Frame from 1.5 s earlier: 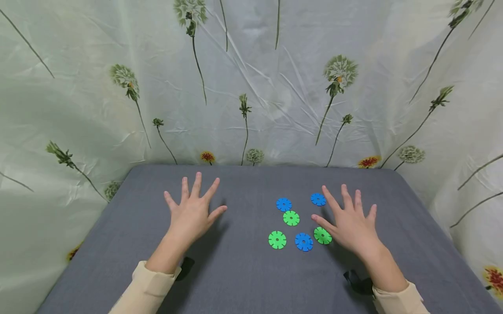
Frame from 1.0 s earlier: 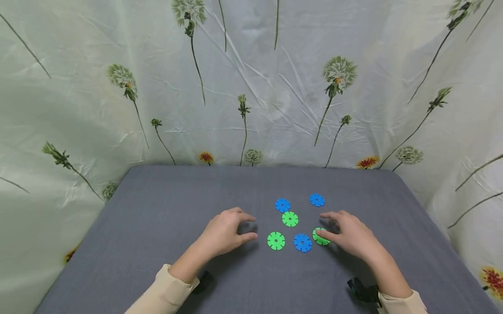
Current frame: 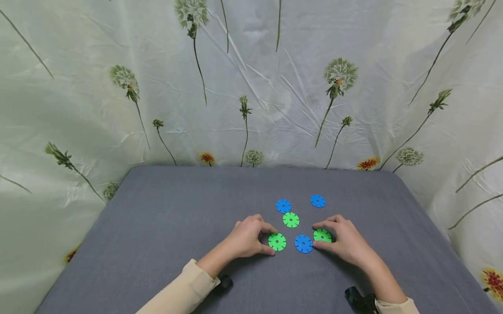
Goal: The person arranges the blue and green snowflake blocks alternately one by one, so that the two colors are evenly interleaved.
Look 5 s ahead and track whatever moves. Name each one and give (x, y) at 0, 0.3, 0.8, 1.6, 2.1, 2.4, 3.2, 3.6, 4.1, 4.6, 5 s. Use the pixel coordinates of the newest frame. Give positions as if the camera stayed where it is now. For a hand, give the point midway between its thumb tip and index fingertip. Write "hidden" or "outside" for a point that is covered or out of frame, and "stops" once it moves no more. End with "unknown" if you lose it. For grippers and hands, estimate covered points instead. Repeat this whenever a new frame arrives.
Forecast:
green snowflake block: (277, 242) (278, 242) (277, 242) (278, 244) (276, 242) (275, 243) (269, 237) (251, 221) (217, 200) (206, 197) (205, 196)
left hand: (275, 247) (276, 246) (277, 245) (277, 248) (277, 249) (277, 248) (270, 241) (253, 225) (216, 201) (205, 198) (203, 196)

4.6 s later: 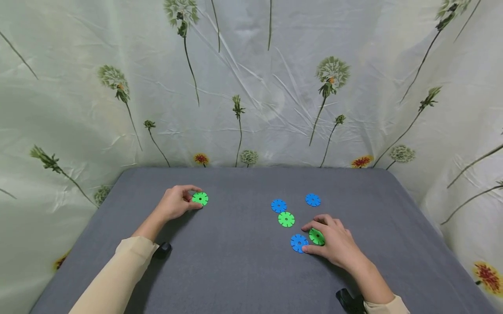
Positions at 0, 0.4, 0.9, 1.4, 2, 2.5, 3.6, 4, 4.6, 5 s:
blue snowflake block: (299, 243) (299, 243) (299, 243) (299, 243) (299, 243) (297, 244) (291, 248) (291, 248) (289, 247) (273, 230)
right hand: (301, 242) (300, 242) (300, 246) (299, 246) (299, 248) (297, 248) (287, 252) (283, 254) (282, 254) (267, 236)

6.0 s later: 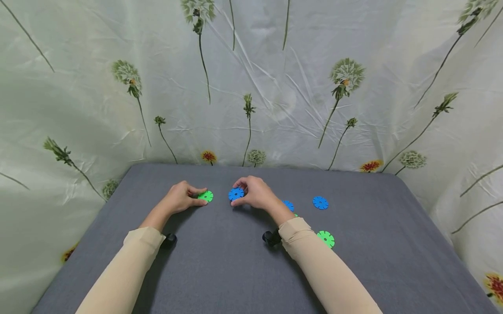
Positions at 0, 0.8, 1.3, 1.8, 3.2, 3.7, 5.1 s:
blue snowflake block: (237, 194) (225, 198) stops
left hand: (204, 197) (204, 197) (204, 197) (204, 196) (204, 197) (204, 197) (223, 198)
right hand: (229, 198) (217, 200) (217, 200) (217, 200) (221, 201) (222, 200) (290, 220)

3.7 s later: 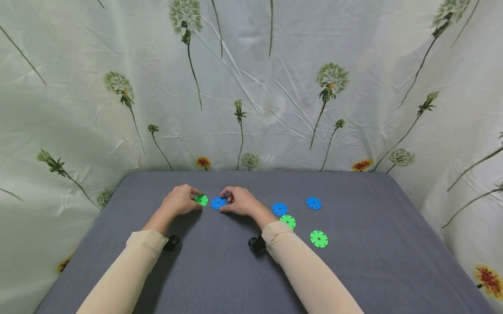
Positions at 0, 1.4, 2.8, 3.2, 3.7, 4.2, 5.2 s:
green snowflake block: (288, 222) (287, 222) (289, 222) (290, 223) (291, 223) (291, 220) (262, 203)
left hand: (199, 202) (218, 203) stops
right hand: (216, 204) (284, 221) (287, 226) (286, 225) (287, 228) (287, 225) (257, 208)

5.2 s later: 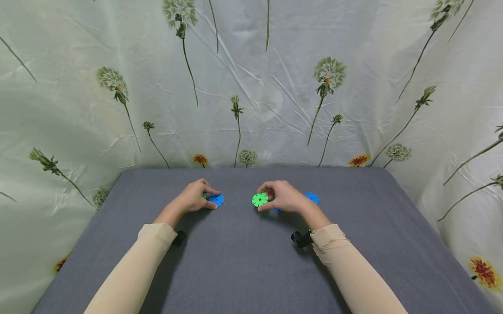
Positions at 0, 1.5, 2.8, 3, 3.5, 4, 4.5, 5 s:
green snowflake block: (260, 200) (238, 201) stops
right hand: (255, 204) (232, 204) (231, 203) (231, 203) (230, 203) (231, 204) (245, 201) (259, 203)

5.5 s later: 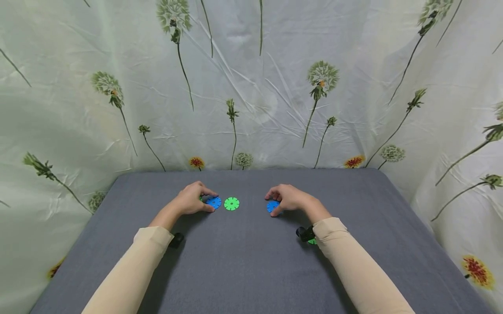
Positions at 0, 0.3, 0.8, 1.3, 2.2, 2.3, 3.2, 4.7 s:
left hand: (213, 204) (214, 203) (224, 203) (229, 203) stops

